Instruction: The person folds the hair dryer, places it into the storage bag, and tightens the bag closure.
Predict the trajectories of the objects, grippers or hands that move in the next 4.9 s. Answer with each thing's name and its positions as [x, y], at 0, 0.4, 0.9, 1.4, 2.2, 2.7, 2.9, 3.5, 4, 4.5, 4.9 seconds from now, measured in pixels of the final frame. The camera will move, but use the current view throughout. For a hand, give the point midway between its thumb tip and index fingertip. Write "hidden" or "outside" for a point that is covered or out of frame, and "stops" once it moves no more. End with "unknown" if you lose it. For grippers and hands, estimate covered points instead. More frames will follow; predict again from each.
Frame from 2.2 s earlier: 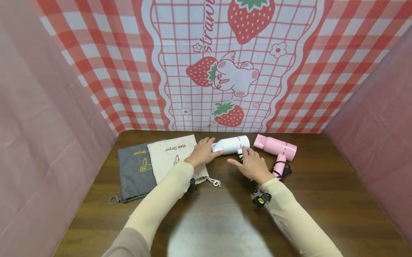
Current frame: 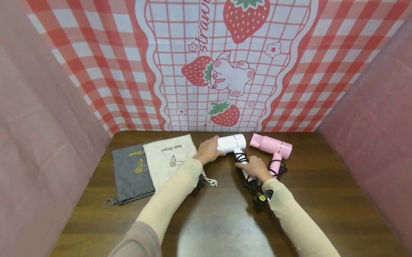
white hair dryer with black cord: [232, 144] [231, 144] [228, 144] [225, 147] [220, 152] [217, 154] [217, 155] [213, 158] [208, 165] stops
left hand: [226, 146] [224, 146] [221, 147] [219, 152] [214, 156] [213, 153] [211, 152] [214, 153] [214, 157] stops
right hand: [245, 165] [241, 167] [239, 166] [239, 168] [236, 172] [234, 175] [234, 175] [232, 178] [231, 181] [231, 180] [228, 178]

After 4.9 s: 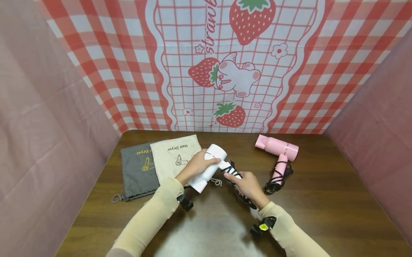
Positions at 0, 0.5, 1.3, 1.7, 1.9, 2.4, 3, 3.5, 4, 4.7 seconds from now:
white hair dryer with black cord: [212, 166] [215, 170] [214, 167] [214, 166] [214, 167] [217, 168] [219, 170] stops
right hand: [233, 178] [232, 174] [235, 170] [234, 168] stops

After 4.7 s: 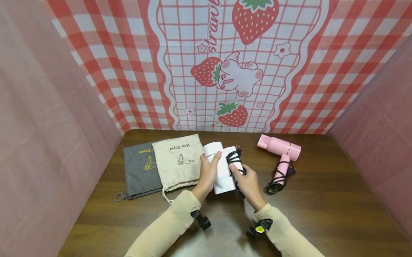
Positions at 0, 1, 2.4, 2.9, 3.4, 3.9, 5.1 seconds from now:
white hair dryer with black cord: [223, 167] [227, 166] [231, 167] [233, 167] [234, 167] [235, 168] [237, 169]
left hand: [218, 151] [222, 155] [210, 157] [198, 163] [193, 175] [193, 180] [194, 179]
right hand: [236, 166] [240, 164] [246, 164] [248, 163] [249, 164] stops

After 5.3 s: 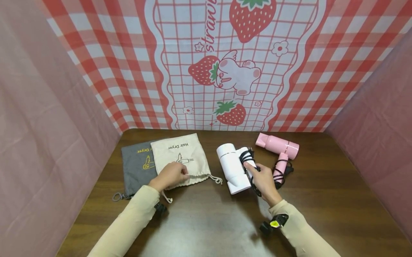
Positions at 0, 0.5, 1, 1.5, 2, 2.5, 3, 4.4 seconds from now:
white hair dryer with black cord: [235, 168] [234, 168] [231, 170] [230, 171] [224, 176] [219, 184] stops
cream drawstring bag: [180, 159] [181, 158] [184, 158] [185, 158] [186, 157] [188, 159] [189, 159] [196, 157]
left hand: [192, 177] [194, 170] [200, 163] [204, 157] [206, 152] [212, 154] [215, 156] [214, 162]
right hand: [250, 163] [249, 163] [246, 166] [244, 166] [239, 170] [231, 176] [229, 179] [225, 177]

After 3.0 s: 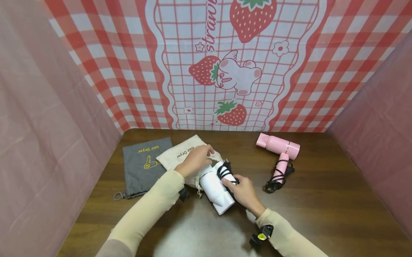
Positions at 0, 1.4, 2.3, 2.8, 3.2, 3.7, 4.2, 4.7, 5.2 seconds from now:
white hair dryer with black cord: [218, 187] [216, 185] [219, 181] [219, 181] [218, 181] [216, 176] [212, 176] [208, 175] hidden
cream drawstring bag: [189, 159] [196, 157] [200, 157] [199, 157] [199, 157] [198, 154] [199, 154] [199, 157] [200, 157]
left hand: [215, 156] [215, 162] [213, 166] [213, 164] [213, 165] [215, 163] [216, 163] [217, 166] [217, 168]
right hand: [229, 179] [226, 177] [231, 179] [231, 181] [232, 179] [227, 175] [221, 170] [212, 163] [212, 167]

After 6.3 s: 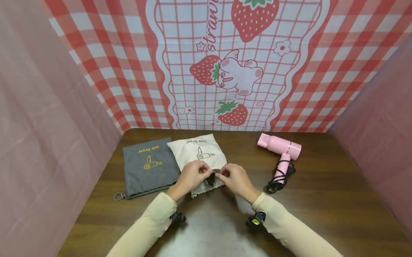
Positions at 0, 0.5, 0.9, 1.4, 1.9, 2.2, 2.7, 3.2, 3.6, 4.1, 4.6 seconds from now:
left hand: [214, 171] [214, 172] [214, 172] [215, 173] [209, 170] [203, 170] [193, 180] [192, 186] [192, 184] [185, 182] [168, 185]
right hand: [222, 175] [224, 172] [222, 169] [218, 169] [224, 165] [228, 164] [234, 166] [233, 167] [232, 168] [240, 183] [259, 183]

